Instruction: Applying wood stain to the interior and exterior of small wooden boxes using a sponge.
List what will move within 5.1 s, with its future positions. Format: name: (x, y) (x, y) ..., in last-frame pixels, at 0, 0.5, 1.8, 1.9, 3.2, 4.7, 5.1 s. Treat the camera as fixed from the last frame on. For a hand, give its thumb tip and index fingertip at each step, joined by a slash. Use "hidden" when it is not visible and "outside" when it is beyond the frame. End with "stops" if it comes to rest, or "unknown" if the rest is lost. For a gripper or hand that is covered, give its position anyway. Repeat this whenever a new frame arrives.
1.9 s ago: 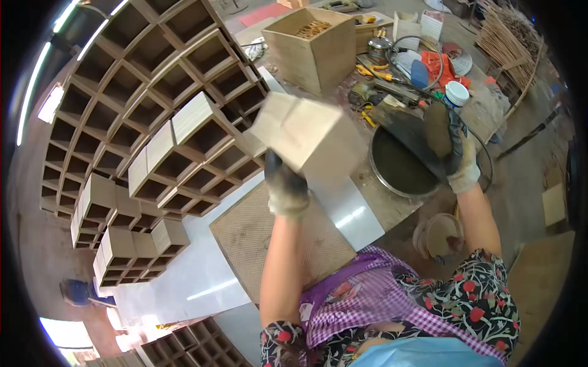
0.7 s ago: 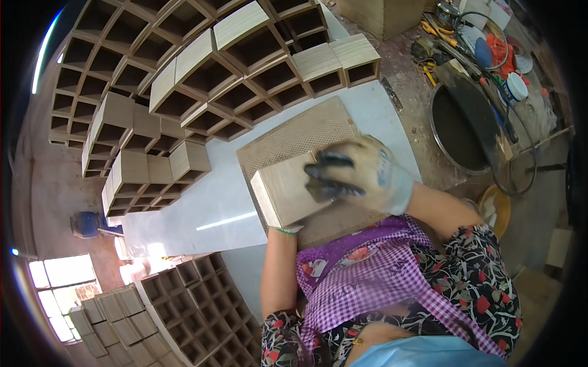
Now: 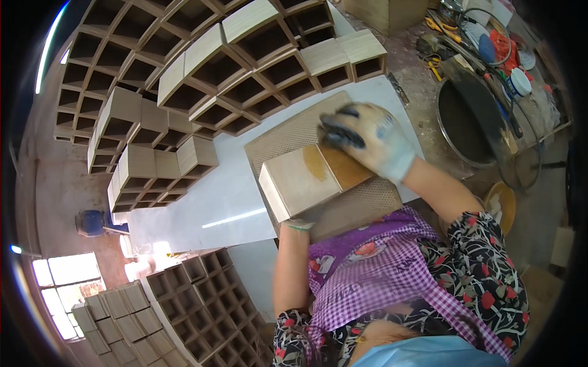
pair of small wooden boxes: (320, 174) (316, 172) (324, 188) (322, 186) (328, 167) (313, 165) (318, 160)
brown stain-soaked sponge: (331, 136) (312, 141) (337, 117) (347, 115) (311, 232) (318, 169) (269, 183)
left hand: (280, 179)/(301, 161) (316, 186)/(311, 152) (290, 185)/(305, 169) (290, 185)/(305, 169) (309, 178)/(316, 161) (287, 169)/(304, 145) (303, 167)/(311, 154)
right hand: (339, 148)/(329, 125) (324, 148)/(313, 120) (345, 110)/(335, 81) (359, 104)/(350, 76) (331, 234)/(324, 227) (332, 171)/(317, 155) (292, 192)/(282, 180)

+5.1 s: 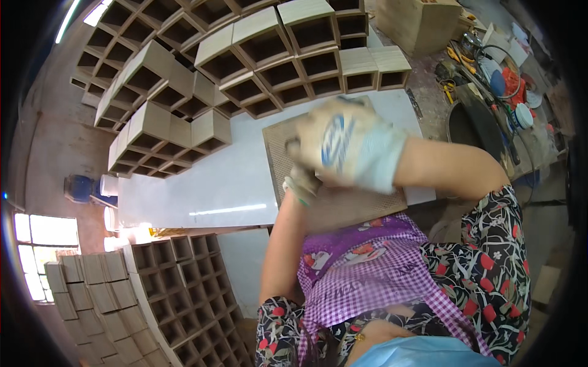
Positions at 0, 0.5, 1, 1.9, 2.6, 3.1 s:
pair of small wooden boxes: (338, 151) (343, 147) (334, 171) (350, 175) (348, 170) (347, 167)
brown stain-soaked sponge: (299, 154) (361, 112) (350, 165) (329, 132) (350, 238) (332, 227)
left hand: (322, 156)/(330, 146) (320, 165)/(317, 140) (321, 173)/(325, 158) (323, 173)/(333, 160) (305, 163)/(328, 156) (305, 165)/(325, 156)
right hand: (319, 166)/(311, 154) (368, 128)/(359, 99) (369, 179)/(350, 153) (334, 152)/(333, 142) (372, 248)/(357, 234) (348, 234)/(340, 223)

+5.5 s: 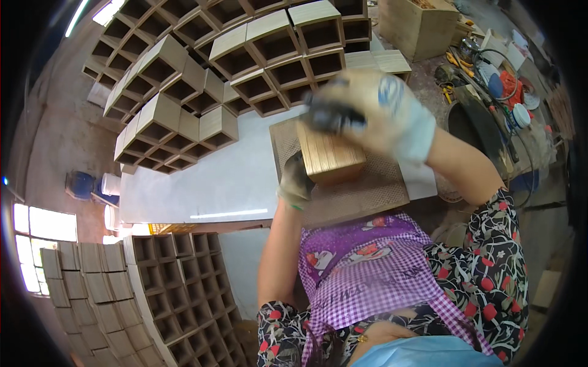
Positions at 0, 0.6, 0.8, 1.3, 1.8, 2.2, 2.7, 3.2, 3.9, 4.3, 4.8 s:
pair of small wooden boxes: (331, 154) (348, 143) (339, 152) (336, 175) (340, 173) (338, 177) (334, 174) (336, 172) (335, 173) (316, 168) (317, 172)
brown stain-soaked sponge: (322, 120) (399, 137) (394, 158) (308, 173) (336, 232) (326, 120) (354, 198) (362, 232) (313, 186) (356, 140) (308, 132)
left hand: (309, 153)/(313, 144) (344, 176)/(329, 146) (348, 173)/(332, 158) (320, 181)/(323, 165) (335, 182)/(334, 166) (336, 186)/(324, 165) (316, 174)/(323, 163) (299, 167)/(324, 160) (300, 171)/(317, 163) (311, 165)/(305, 160) (315, 171)/(308, 160)
right hand: (332, 128)/(319, 102) (399, 145)/(399, 129) (401, 165)/(396, 146) (325, 182)/(314, 174) (355, 238)/(344, 230) (329, 121)/(326, 105) (375, 205)/(354, 192) (382, 238)/(364, 229) (333, 195)/(324, 186) (368, 146)/(363, 118) (313, 132)/(305, 123)

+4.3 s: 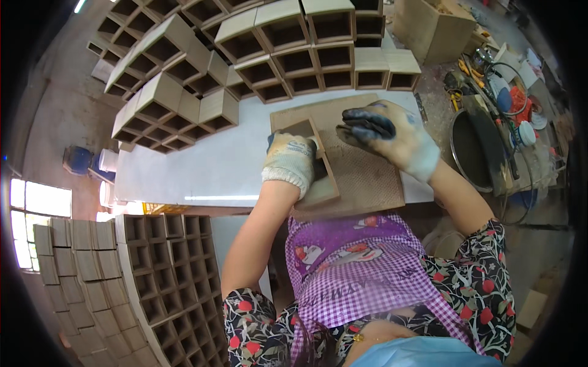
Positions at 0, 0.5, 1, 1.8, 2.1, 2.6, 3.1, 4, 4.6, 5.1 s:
pair of small wooden boxes: (311, 161) (311, 165) (313, 167) (316, 157) (315, 157) (321, 160) (335, 157) stops
brown stain-soaked sponge: (354, 137) (306, 124) (347, 191) (349, 176) (381, 175) (365, 179) (344, 112) (360, 135) (371, 151) (371, 211)
left hand: (306, 157)/(301, 152) (309, 164)/(304, 152) (313, 163)/(300, 162) (320, 147)/(303, 154) (300, 159)/(296, 146) (302, 167)/(324, 143) (334, 166)/(324, 149) (329, 175)/(317, 126) (326, 170)/(327, 149) (326, 164)/(324, 153)
right hand: (366, 144)/(363, 115) (311, 124)/(303, 115) (360, 199)/(349, 182) (360, 191)/(351, 178) (385, 177)/(381, 159) (375, 186)/(366, 173) (351, 116)/(346, 100) (346, 162)/(347, 161) (390, 157)/(388, 157) (390, 216)/(373, 201)

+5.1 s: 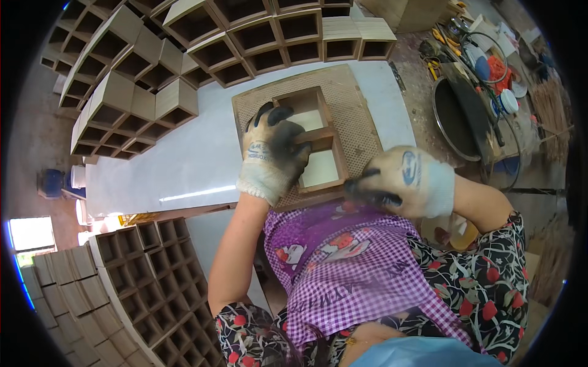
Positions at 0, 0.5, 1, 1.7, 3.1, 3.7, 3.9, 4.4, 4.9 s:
pair of small wooden boxes: (311, 139) (309, 138) (306, 127) (196, 279) (215, 294) (213, 292) stops
brown stain-soaked sponge: (358, 195) (319, 193) (307, 178) (369, 129) (345, 149) (349, 149) (353, 145) (363, 136) (358, 123)
left hand: (301, 145)/(297, 134) (302, 143)/(298, 127) (305, 136)/(298, 121) (199, 252)/(200, 258) (231, 299)/(224, 297) (231, 304)/(225, 304) (231, 302)/(218, 302) (220, 283)/(201, 287) (195, 183)/(166, 169)
right hand: (381, 199)/(360, 183) (348, 203)/(328, 195) (337, 185)/(320, 177) (366, 136)/(352, 116) (348, 153)/(334, 134) (350, 153)/(338, 134) (353, 150)/(343, 131) (365, 148)/(356, 131) (352, 132)/(340, 112)

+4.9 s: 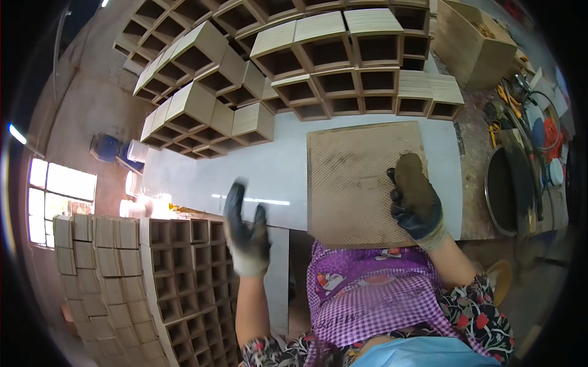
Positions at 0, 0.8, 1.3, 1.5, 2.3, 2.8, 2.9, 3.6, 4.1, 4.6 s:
pair of small wooden boxes: (299, 45) (273, 81) (351, 184) (350, 186) (354, 183) (354, 183) (352, 185) (345, 193) (368, 191) (371, 193)
brown stain-soaked sponge: (413, 181) (447, 186) (388, 169) (366, 155) (382, 191) (348, 208) (342, 203) (319, 163) (378, 137) (370, 187)
left hand: (261, 208)/(237, 190) (257, 105)/(257, 85) (358, 191)/(356, 173) (359, 193)/(359, 180) (362, 201)/(354, 175) (336, 185)/(356, 174) (332, 179)/(355, 171) (328, 181)/(348, 168) (349, 196)/(359, 179) (363, 205)/(366, 181)
right hand: (406, 189)/(400, 167) (451, 189)/(443, 169) (405, 184)/(394, 160) (381, 164)/(367, 151) (401, 205)/(384, 191) (368, 213)/(348, 203) (363, 208)/(344, 198) (338, 173)/(321, 162) (390, 147)/(375, 128) (384, 193)/(370, 187)

